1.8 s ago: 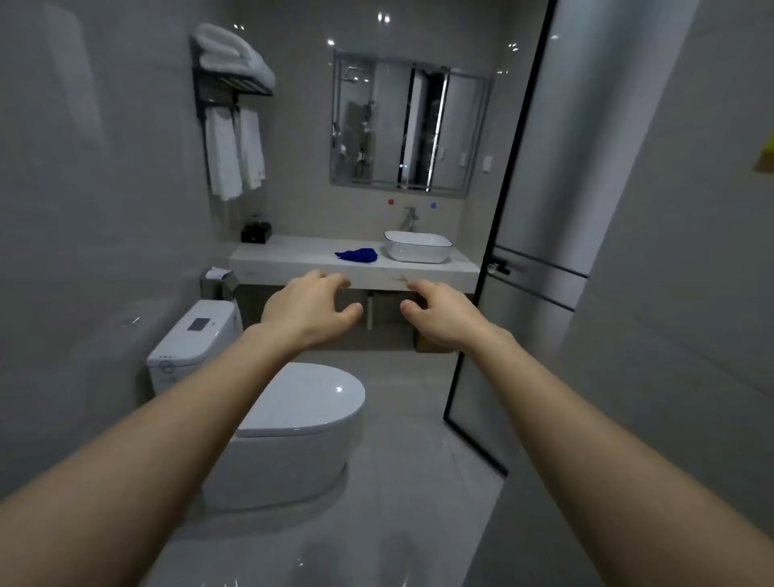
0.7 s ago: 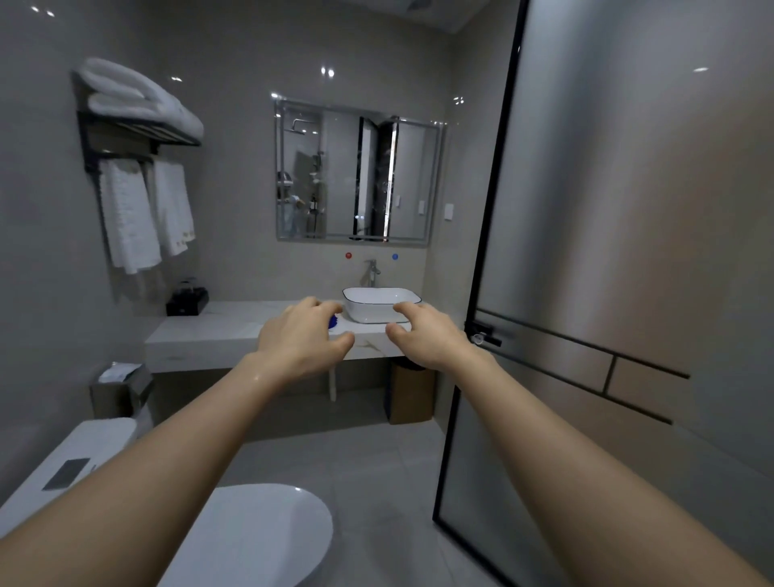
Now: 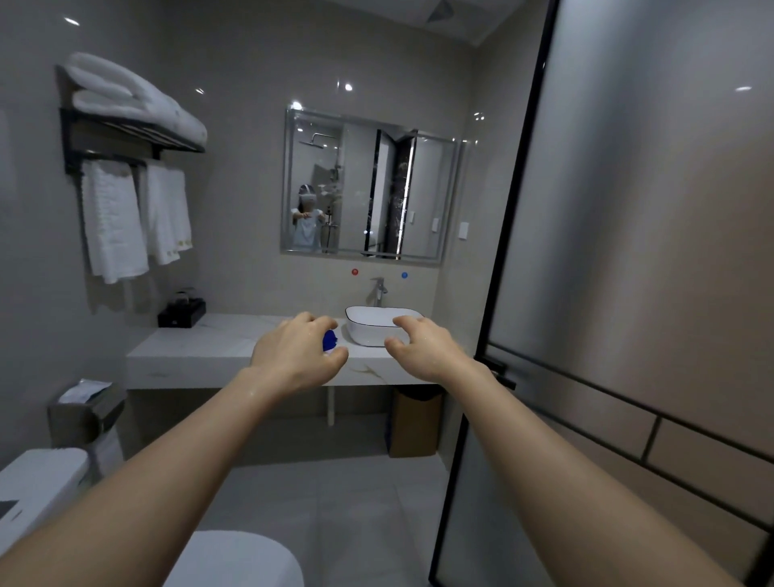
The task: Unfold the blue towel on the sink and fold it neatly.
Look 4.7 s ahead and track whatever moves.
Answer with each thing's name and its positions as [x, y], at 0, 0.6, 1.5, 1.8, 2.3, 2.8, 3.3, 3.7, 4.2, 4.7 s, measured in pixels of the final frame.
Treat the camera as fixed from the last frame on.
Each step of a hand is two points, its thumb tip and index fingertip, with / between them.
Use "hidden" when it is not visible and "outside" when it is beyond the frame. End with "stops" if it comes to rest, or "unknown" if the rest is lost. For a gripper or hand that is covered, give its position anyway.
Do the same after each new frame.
left hand: [346, 339]/[336, 314] [338, 308]/[331, 292] [357, 284]/[352, 274] [369, 274]/[363, 264] [360, 275]/[352, 266] [342, 260]/[337, 252] [335, 259]/[330, 253] [335, 260]/[331, 254] [334, 263]/[328, 258] [322, 278]/[316, 274]
right hand: [388, 334]/[394, 318] [362, 303]/[368, 293] [373, 281]/[377, 276] [382, 271]/[385, 268] [374, 271]/[375, 267] [354, 259]/[356, 255] [346, 257]/[348, 254] [343, 258]/[345, 255] [339, 260]/[340, 257] [326, 278]/[327, 277]

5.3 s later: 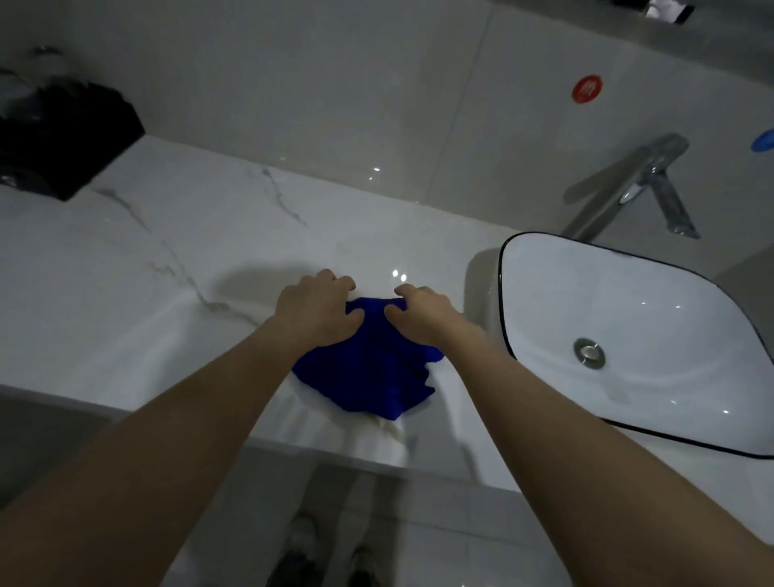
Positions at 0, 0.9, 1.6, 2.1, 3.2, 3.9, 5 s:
blue towel: [369, 361] [362, 353] [371, 369] [365, 346] [365, 305] [370, 325] [376, 298]
left hand: [364, 305]/[352, 277] [349, 358]/[341, 339] [353, 345]/[349, 339] [359, 319]/[359, 288] [365, 221]/[373, 218] [364, 268]/[366, 246] [376, 163]/[375, 196]
right hand: [388, 305]/[395, 294] [380, 364]/[392, 336] [407, 352]/[401, 353] [415, 307]/[399, 308] [406, 222]/[403, 244] [406, 228]/[407, 250] [438, 248]/[430, 252]

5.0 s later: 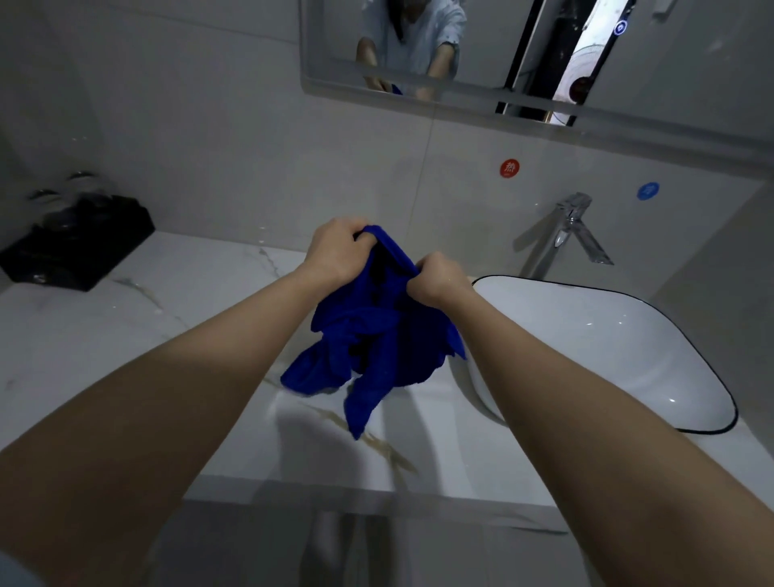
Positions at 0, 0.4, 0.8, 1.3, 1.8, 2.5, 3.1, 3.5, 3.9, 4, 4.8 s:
blue towel: [377, 327] [355, 315] [362, 355] [350, 338] [345, 342] [336, 317] [324, 336] [322, 222] [357, 102] [357, 137] [359, 368]
left hand: [367, 230]/[370, 251] [323, 227]/[324, 240] [373, 235]/[370, 197] [353, 224]/[368, 223] [377, 197]/[392, 187] [280, 184]/[290, 184] [255, 247]/[263, 250] [246, 34]/[268, 32] outside [241, 2]/outside [275, 411]/[281, 399]
right hand: [418, 286]/[412, 290] [393, 235]/[395, 252] [366, 219]/[376, 193] [391, 183]/[397, 187] [375, 196]/[368, 200] [401, 248]/[409, 265] [422, 284]/[419, 291] [423, 50]/[413, 26] outside [480, 48]/[475, 10] [463, 407]/[453, 396]

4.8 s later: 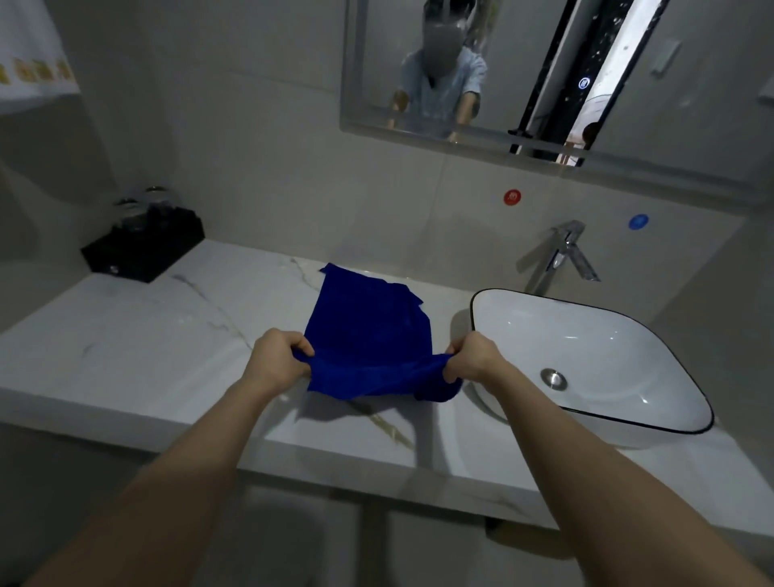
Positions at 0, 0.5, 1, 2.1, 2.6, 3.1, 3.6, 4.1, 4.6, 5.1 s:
blue towel: [373, 341] [362, 321] [362, 320] [365, 320] [360, 334] [361, 334] [370, 333] [370, 314] [360, 295] [357, 295]
left hand: [305, 369]/[310, 361] [303, 274]/[309, 281] [322, 260]/[329, 263] [334, 272]/[339, 273] [316, 323]/[316, 326] [326, 318]/[323, 324] [368, 305]/[373, 293] [371, 261]/[370, 265] [368, 240]/[366, 243] [364, 239]/[373, 243]
right hand: [455, 378]/[448, 371] [426, 290]/[421, 290] [414, 284]/[420, 287] [399, 297]/[404, 298] [395, 344]/[404, 337] [399, 340]/[402, 344] [393, 310]/[384, 308] [405, 288]/[400, 290] [384, 252]/[368, 245] [365, 242]/[369, 224]

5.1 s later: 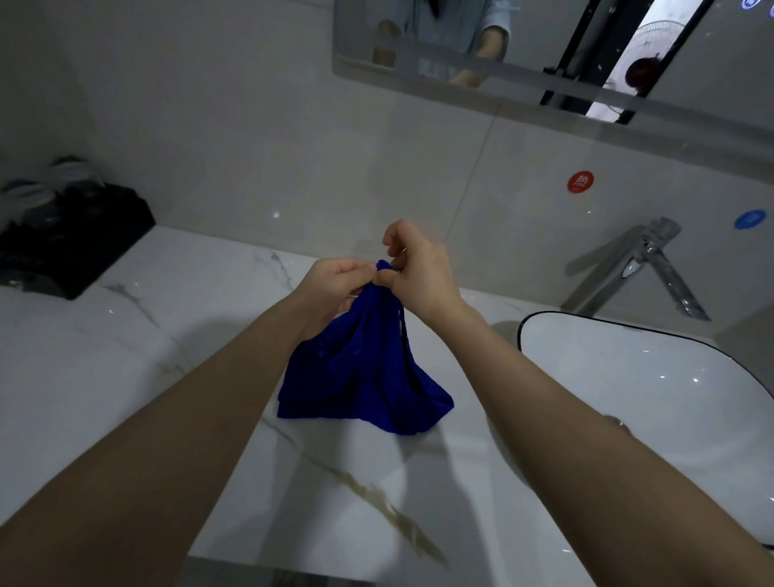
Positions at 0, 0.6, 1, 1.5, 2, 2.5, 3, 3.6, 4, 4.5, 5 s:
blue towel: [365, 363] [349, 343] [333, 303] [332, 285] [324, 270] [320, 285] [208, 344] [297, 467] [453, 584] [432, 475] [373, 413]
left hand: [374, 271]/[389, 276] [368, 224]/[374, 236] [333, 135]/[336, 144] [258, 52]/[264, 67] outside/[89, 17] [110, 90]/[127, 117] [212, 192]/[226, 218] outside/[328, 0] unknown
right hand: [376, 275]/[383, 247] [383, 349]/[381, 337] [403, 380]/[396, 373] [449, 330]/[453, 327] [542, 203]/[556, 181] [525, 187]/[528, 184] [455, 314]/[464, 319] [431, 308]/[407, 278] [405, 455]/[377, 428] [446, 464]/[429, 433] [504, 394]/[512, 399]

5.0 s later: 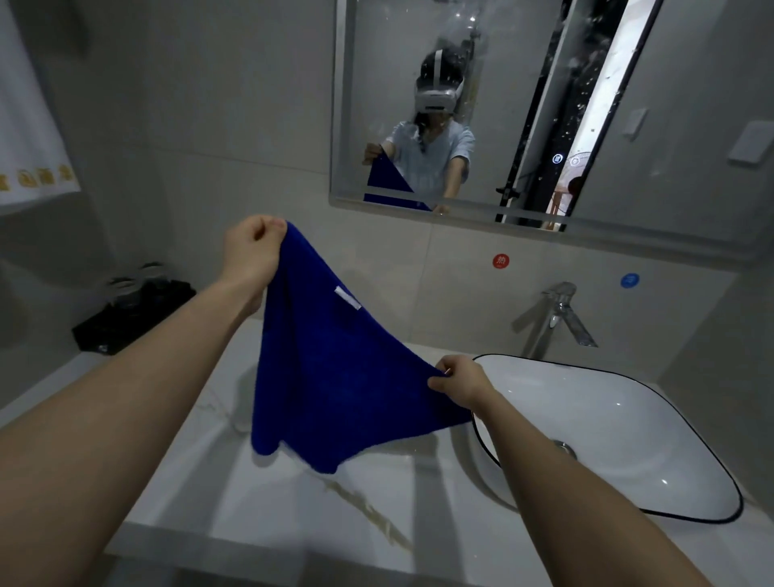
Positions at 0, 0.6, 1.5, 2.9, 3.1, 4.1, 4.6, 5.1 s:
blue towel: [339, 369] [334, 327] [338, 479] [347, 455] stops
left hand: [278, 216]/[291, 233] [250, 222]/[262, 228] [226, 545]/[231, 555] [294, 414]/[295, 418] [304, 428]/[304, 430] [295, 442]/[302, 433] [287, 434]/[291, 436] [275, 433]/[274, 429]
right hand: [428, 379]/[433, 382] [427, 304]/[431, 320] [439, 536]/[433, 550] [419, 424]/[417, 426] [413, 427]/[407, 429] stops

